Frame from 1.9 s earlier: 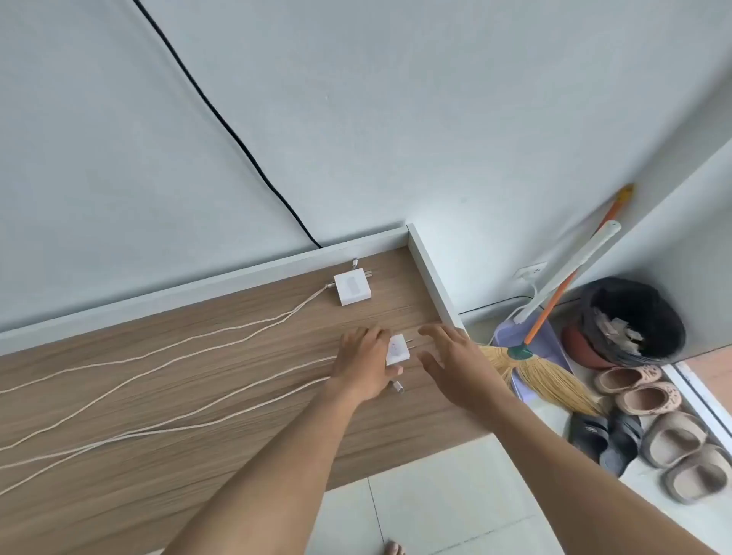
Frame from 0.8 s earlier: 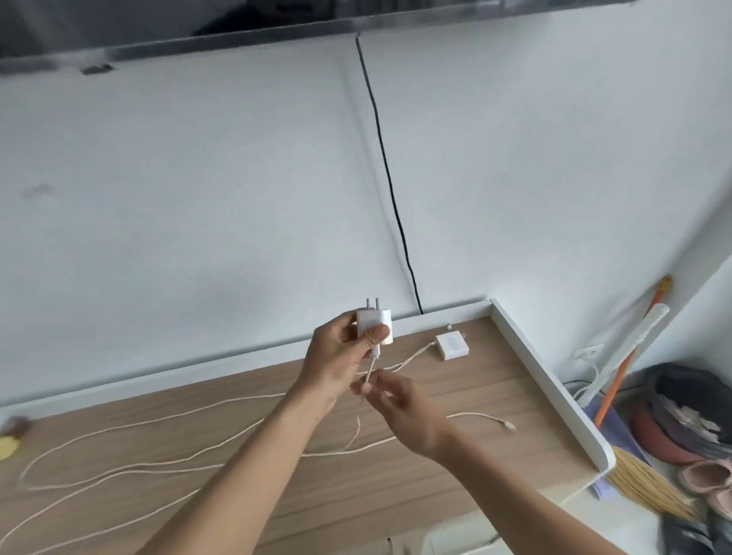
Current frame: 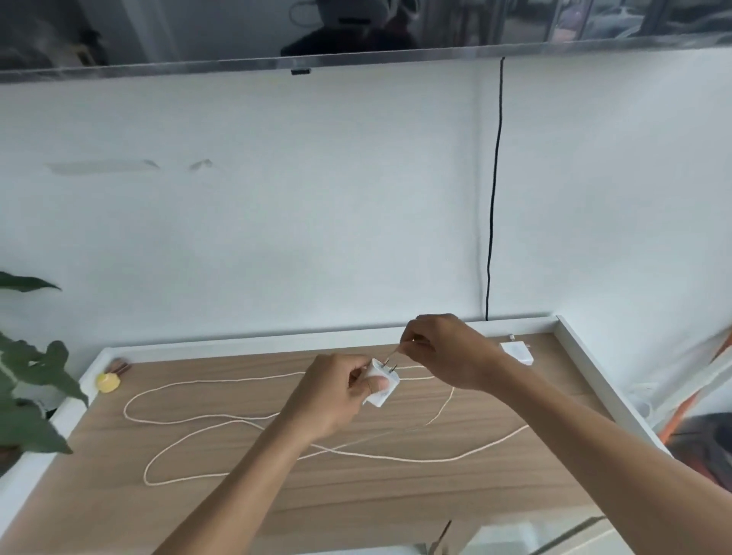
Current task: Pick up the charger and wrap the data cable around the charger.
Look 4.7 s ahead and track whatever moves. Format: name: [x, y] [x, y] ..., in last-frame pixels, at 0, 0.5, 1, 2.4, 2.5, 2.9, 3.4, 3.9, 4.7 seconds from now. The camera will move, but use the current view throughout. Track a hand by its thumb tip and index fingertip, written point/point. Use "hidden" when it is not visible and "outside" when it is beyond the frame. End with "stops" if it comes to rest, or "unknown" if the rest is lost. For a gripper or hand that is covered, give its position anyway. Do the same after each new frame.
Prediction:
white charger with attached data cable: [381, 383] [363, 362] [370, 356] [373, 399] [372, 395] [374, 381] [376, 363] [387, 408] [373, 381]
left hand: [383, 376]/[374, 392] [369, 350]/[363, 360] [370, 343]/[373, 358] [382, 384]/[368, 400] [379, 373]/[368, 395] [373, 366]/[377, 381] [368, 350]/[374, 365] [392, 391]/[387, 395] [368, 362]/[364, 382]
right hand: [402, 341]/[403, 349] [388, 356]/[373, 353] [392, 390]/[392, 397] [392, 364]/[391, 384] [390, 372]/[386, 390] [387, 392]/[380, 395] [388, 410]/[383, 417] [402, 387]/[399, 395] [391, 373]/[387, 382]

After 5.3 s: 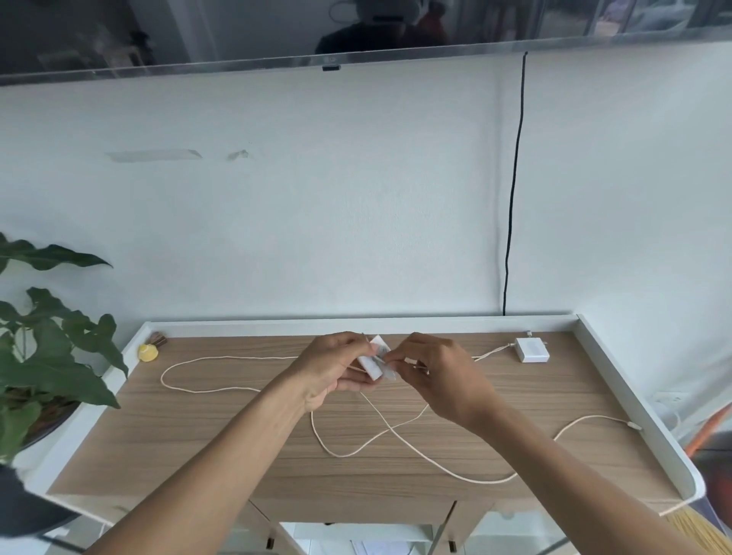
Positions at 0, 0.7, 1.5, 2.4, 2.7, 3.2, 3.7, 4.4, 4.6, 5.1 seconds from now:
white charger with attached data cable: [376, 359] [381, 364] [370, 339] [357, 351] [363, 348] [362, 321] [361, 310] [368, 339] [363, 344] [351, 317]
left hand: [380, 351]/[382, 356] [373, 364]/[385, 351] [360, 339]/[364, 329] [353, 357]/[353, 341] [349, 356]/[358, 334] [350, 322]/[358, 320] [358, 315]/[350, 304] [355, 338]/[360, 322] [343, 343]/[358, 328] [332, 319]/[343, 322]
right hand: [393, 363]/[382, 360] [386, 335]/[382, 336] [373, 361]/[369, 378] [356, 324]/[356, 330] [370, 315]/[363, 325] [358, 349]/[366, 383] [367, 345]/[378, 367] [369, 297]/[364, 313] [359, 303]/[360, 314] [353, 336]/[358, 371]

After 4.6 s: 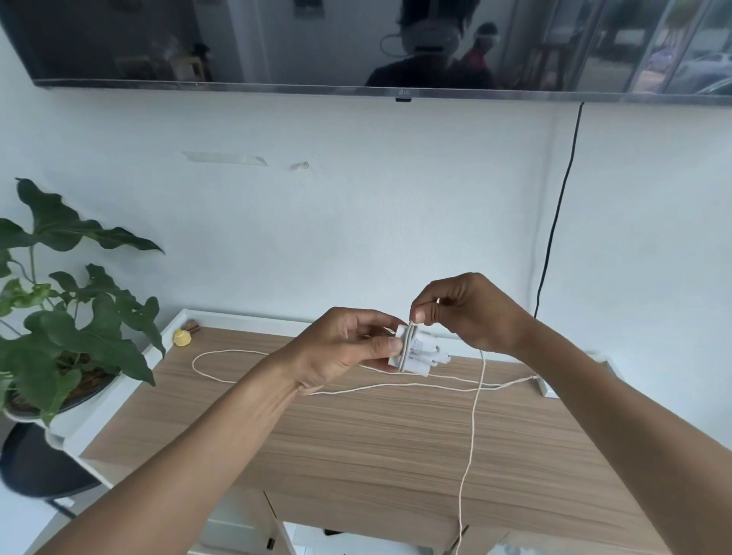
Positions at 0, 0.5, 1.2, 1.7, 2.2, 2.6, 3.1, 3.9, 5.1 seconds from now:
white charger with attached data cable: [414, 350] [403, 324] [404, 330] [406, 343] [414, 343] [393, 322] [390, 341] [389, 322] [402, 307]
left hand: [397, 346]/[409, 335] [389, 323]/[397, 327] [399, 335]/[393, 327] [404, 348]/[400, 332] [397, 338]/[410, 332] [379, 320]/[388, 326] [386, 333]/[383, 334] [370, 320]/[387, 327] [393, 300]/[392, 299]
right hand: [413, 312]/[413, 322] [400, 343]/[405, 375] [398, 356]/[394, 366] [412, 318]/[412, 328] [427, 322]/[412, 332] [407, 348]/[415, 368] [400, 334]/[406, 341] [397, 341]/[406, 372] [411, 296]/[416, 299]

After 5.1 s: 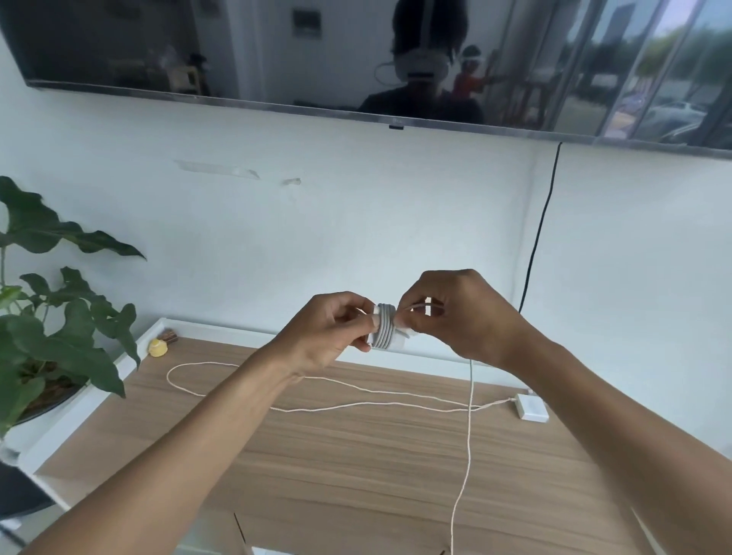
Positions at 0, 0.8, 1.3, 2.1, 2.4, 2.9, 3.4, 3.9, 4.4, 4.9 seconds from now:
white charger with attached data cable: [388, 327] [407, 289] [424, 263] [404, 273] [404, 284] [415, 307] [402, 277] [399, 295] [427, 340] [411, 303]
left hand: [379, 320]/[378, 319] [385, 283]/[404, 292] [403, 259]/[423, 267] [390, 264]/[392, 271] [391, 277]/[390, 275] [399, 298]/[405, 297] [381, 273]/[401, 282] [386, 287]/[385, 290] [416, 331]/[420, 326] [393, 298]/[407, 309]
right hand: [397, 317]/[402, 320] [426, 296]/[406, 291] [435, 276]/[424, 292] [416, 298]/[409, 311] [426, 301]/[421, 312] [428, 279]/[430, 286] [420, 295]/[411, 316] [408, 326]/[410, 344] [447, 288]/[439, 301] [416, 359]/[410, 376]

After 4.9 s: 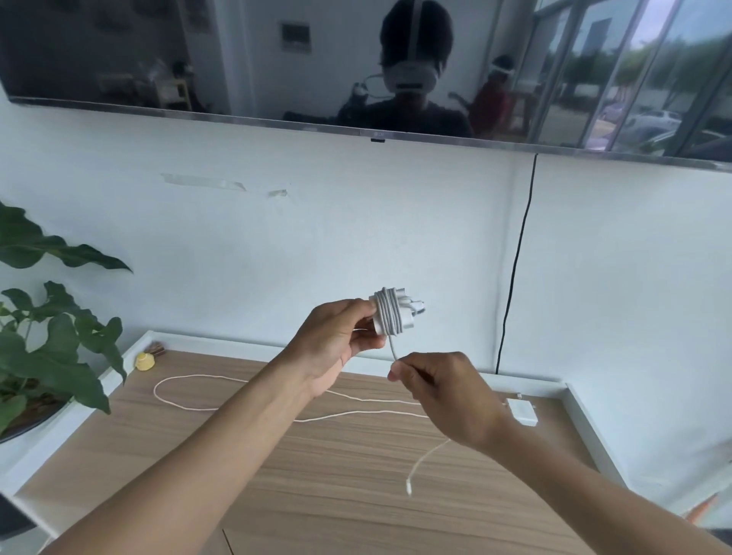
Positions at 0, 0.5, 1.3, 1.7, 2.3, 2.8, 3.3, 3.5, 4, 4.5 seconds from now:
white charger with attached data cable: [392, 311] [396, 357] [385, 325] [374, 329] [385, 355] [385, 353] [364, 326] [366, 331] [369, 334] [390, 339]
left hand: [374, 307]/[388, 318] [386, 349]/[386, 347] [364, 320]/[384, 328] [358, 322]/[365, 333] [372, 345]/[378, 348] [370, 345]/[381, 310] [354, 326]/[366, 300] [354, 331]/[367, 305] [357, 336]/[369, 311] [383, 349]/[390, 318]
right hand: [397, 367]/[392, 384] [411, 322]/[412, 329] [401, 350]/[391, 367] [389, 357]/[399, 383] [404, 318]/[393, 331] [396, 333]/[380, 344] [385, 355]/[388, 379] [384, 364]/[402, 387] [396, 349]/[393, 337] [417, 333]/[414, 328]

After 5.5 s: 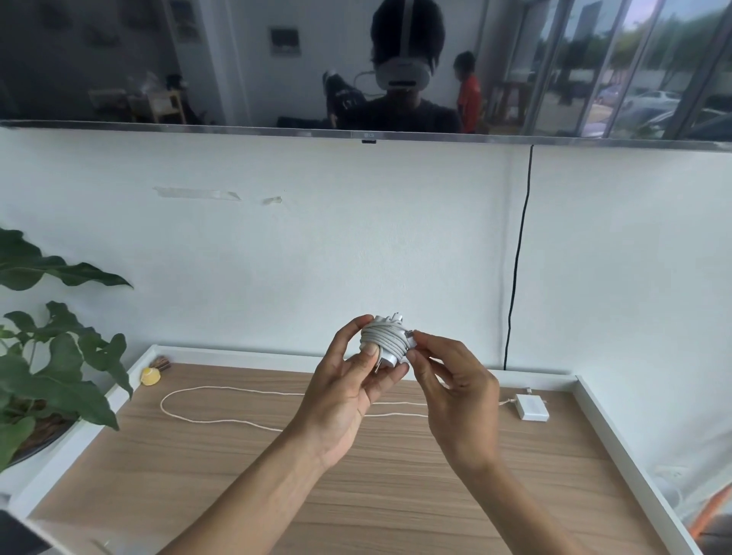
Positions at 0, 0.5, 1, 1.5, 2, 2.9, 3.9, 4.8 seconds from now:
white charger with attached data cable: [385, 341] [381, 340] [385, 327] [381, 338] [380, 334] [389, 347] [375, 359] [373, 369]
left hand: [380, 346]/[383, 319] [377, 347]/[378, 319] [376, 335]/[382, 310] [374, 340]/[380, 304] [374, 335]/[383, 311] [384, 352]/[394, 324] [376, 365]/[386, 338] [371, 370]/[379, 348]
right hand: [413, 355]/[410, 337] [405, 353]/[407, 345] [422, 339]/[410, 333] [419, 332]/[407, 327] [412, 322]/[411, 320] [413, 340]/[408, 327] [402, 357]/[400, 355] [393, 355]/[389, 355]

